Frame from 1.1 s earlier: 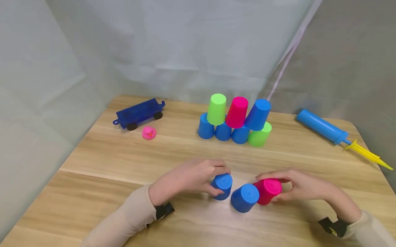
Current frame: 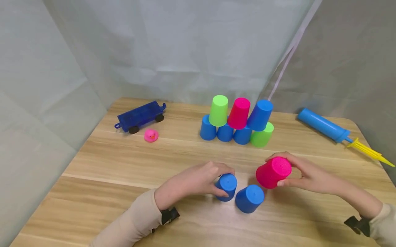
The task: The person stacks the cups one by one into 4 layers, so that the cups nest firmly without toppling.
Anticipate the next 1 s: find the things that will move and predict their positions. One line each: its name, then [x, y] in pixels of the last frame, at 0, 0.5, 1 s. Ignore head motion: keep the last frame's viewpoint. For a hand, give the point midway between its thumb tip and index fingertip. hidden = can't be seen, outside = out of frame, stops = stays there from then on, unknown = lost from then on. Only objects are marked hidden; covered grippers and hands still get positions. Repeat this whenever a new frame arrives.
pink plastic cup: [273, 172] [275, 138] [278, 98]
right hand: [268, 173] [270, 141] [272, 101]

